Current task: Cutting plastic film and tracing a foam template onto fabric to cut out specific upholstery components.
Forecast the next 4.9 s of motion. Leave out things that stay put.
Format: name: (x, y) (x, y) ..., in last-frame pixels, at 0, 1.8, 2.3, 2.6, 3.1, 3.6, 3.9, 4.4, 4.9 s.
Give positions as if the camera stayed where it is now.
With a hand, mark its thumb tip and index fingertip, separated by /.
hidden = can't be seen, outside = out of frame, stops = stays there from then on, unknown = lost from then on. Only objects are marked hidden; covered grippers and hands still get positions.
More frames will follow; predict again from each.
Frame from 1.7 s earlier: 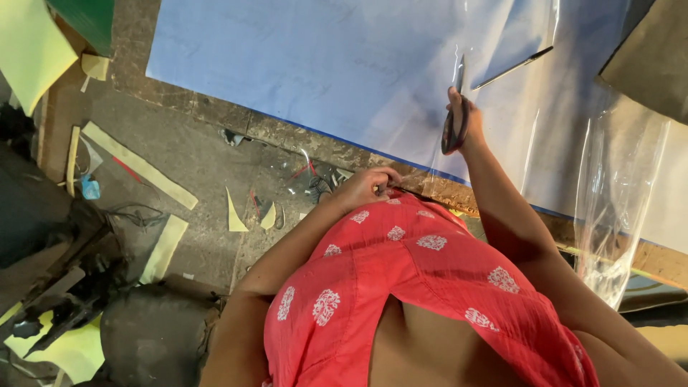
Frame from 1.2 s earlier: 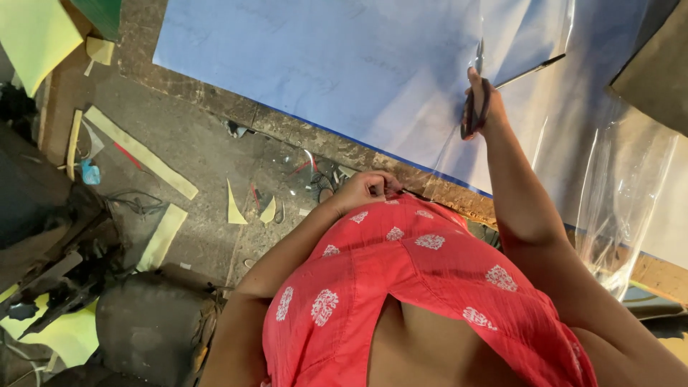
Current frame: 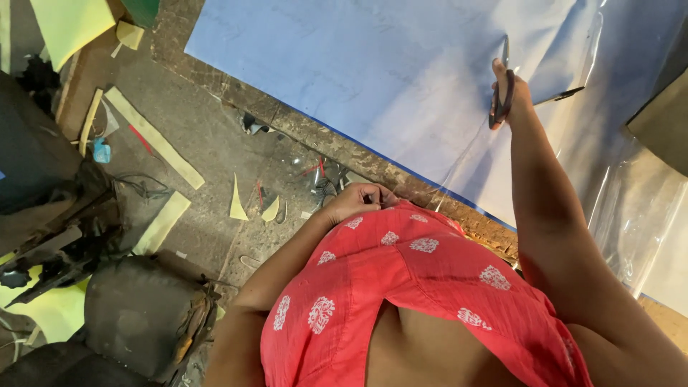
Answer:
large black-handled scissors: (503, 82) (547, 211) (473, 212) (470, 221) (447, 211) (452, 225) (436, 206) (432, 204) (421, 195)
clear plastic film: (473, 108) (468, 134) (468, 134) (468, 134) (468, 134) (455, 147) (446, 154) (440, 151) (435, 146)
left hand: (383, 206)/(371, 208) (543, 229)/(530, 202) (552, 305)/(562, 284) (524, 360)/(555, 355) (412, 361)/(454, 368) (400, 177)/(406, 167) (401, 177)/(406, 169) (402, 174)/(400, 174) (398, 177)/(396, 178)
right hand: (496, 59)/(492, 88) (531, 210)/(549, 204) (469, 220)/(474, 212) (458, 226)/(467, 217) (434, 214)/(442, 206) (448, 222)/(443, 239) (427, 207)/(425, 221) (422, 204)/(422, 215) (408, 190)/(410, 204)

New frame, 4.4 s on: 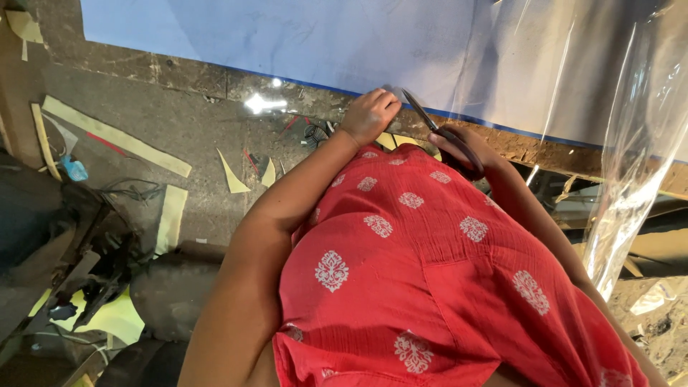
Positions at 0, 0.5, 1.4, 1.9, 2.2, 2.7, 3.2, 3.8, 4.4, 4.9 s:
large black-handled scissors: (440, 132) (425, 127) (393, 96) (385, 81) (380, 69) (382, 55) (396, 33) (415, 16) (395, 164) (315, 170)
clear plastic film: (435, 65) (428, 61) (413, 57) (399, 45) (396, 38) (394, 39) (411, 38) (398, 21) (318, 50) (292, 56)
left hand: (397, 105)/(395, 106) (394, 112)/(392, 114) (388, 125)/(386, 129) (380, 130)/(380, 133) (378, 134)/(380, 133) (377, 136)/(382, 134) (374, 138)/(379, 136) (257, 128)/(275, 104) (283, 123)/(281, 120) (291, 137)/(290, 133)
right hand: (428, 136)/(431, 147) (411, 126)/(416, 139) (385, 88)/(386, 122) (379, 68)/(377, 92) (373, 56)/(371, 81) (375, 46)/(376, 71) (390, 39)/(396, 52) (409, 40)/(421, 31) (386, 155)/(388, 158) (309, 164)/(297, 175)

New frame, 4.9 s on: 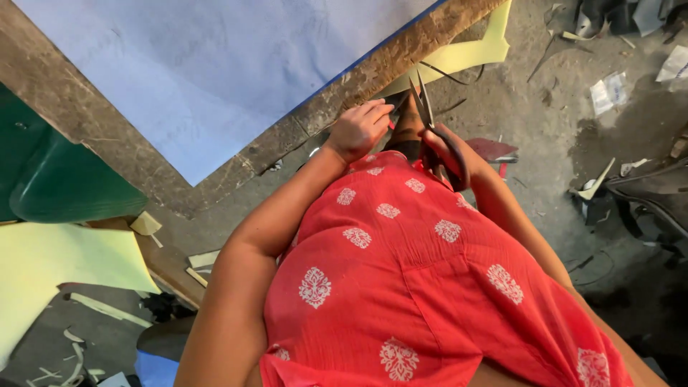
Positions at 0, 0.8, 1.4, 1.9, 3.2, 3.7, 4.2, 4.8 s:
large black-handled scissors: (433, 129) (423, 114) (417, 91) (411, 81) (393, 63) (398, 66) (393, 62) (389, 65)
clear plastic film: (344, 48) (344, 45) (344, 38) (343, 32) (334, 42) (338, 41) (335, 41) (347, 37)
left hand: (390, 121)/(385, 119) (390, 132)/(385, 133) (390, 148)/(390, 145) (385, 154)/(388, 150) (367, 163)/(365, 166) (365, 165)/(365, 165) (363, 167)/(363, 169) (362, 149)/(363, 152)
right hand: (424, 128)/(419, 149) (415, 106)/(411, 124) (406, 84)/(411, 109) (403, 73)/(402, 92) (400, 40)/(377, 69) (401, 45)/(380, 73) (394, 42)/(383, 77) (398, 45)/(375, 73)

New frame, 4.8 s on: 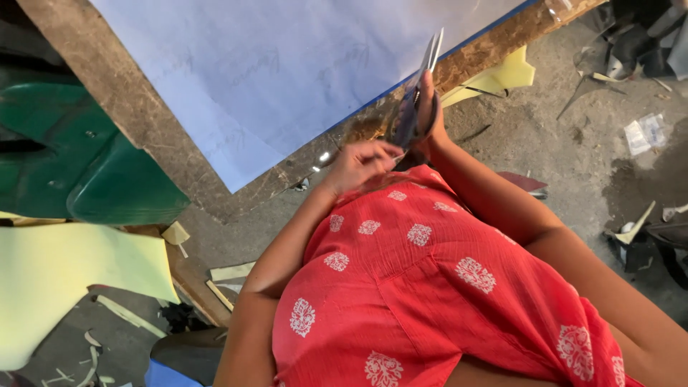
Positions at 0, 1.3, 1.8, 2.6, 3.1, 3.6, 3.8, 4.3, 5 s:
large black-handled scissors: (421, 88) (499, 26) (477, 18) outside outside outside (675, 138) (670, 78) outside
clear plastic film: (387, 59) outside outside outside outside outside outside outside outside
left hand: (392, 162)/(393, 166) (452, 113)/(450, 80) (458, 107)/(442, 73) (441, 107)/(450, 78) (507, 28)/(518, 11) (541, 24)/outside (550, 12)/outside outside outside
right hand: (431, 71)/(408, 96) (485, 35)/(516, 40) (472, 32)/(493, 25) (486, 14)/outside outside (673, 73)/outside (650, 133)/(666, 133) (645, 83)/(663, 77) outside

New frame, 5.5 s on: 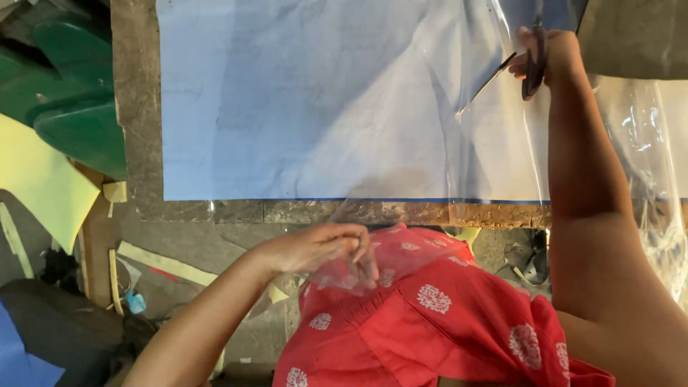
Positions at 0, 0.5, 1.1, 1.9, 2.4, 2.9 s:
large black-handled scissors: (536, 43) (576, 56) (587, 61) (585, 95) (583, 88) (581, 89)
clear plastic film: (409, 161) (449, 153) (423, 168) (418, 176) stops
left hand: (363, 245)/(356, 266) (433, 221)/(420, 241) (350, 259)/(329, 281) (351, 270)/(332, 299) (353, 277)/(330, 302) (357, 279)/(335, 305)
right hand: (518, 29)/(522, 47) (553, 54)/(558, 74) (561, 48)/(571, 82) (564, 76)/(573, 111) (564, 74)/(573, 105) (560, 75)/(571, 103)

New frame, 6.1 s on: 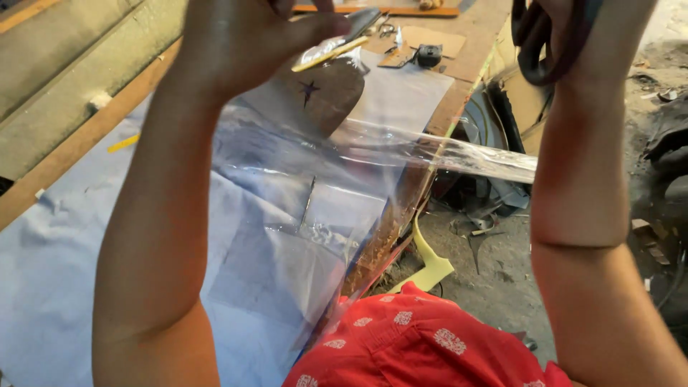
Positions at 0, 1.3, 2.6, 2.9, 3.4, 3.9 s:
large black-handled scissors: (548, 27) (619, 114) (594, 123) (613, 107) (607, 100) (607, 124)
clear plastic film: (339, 183) (339, 186) (330, 197) (327, 197) (328, 210) (329, 221)
left hand: (346, 26)/(321, 23) outside (357, 70)/outside (353, 72)/(270, 42) (359, 106)/(337, 9) (362, 160)/(367, 36)
right hand: outside (555, 134)/(551, 98) (553, 172)/(549, 124) (561, 152)/(565, 110) (562, 142)/(566, 101) (575, 185)/(572, 126)

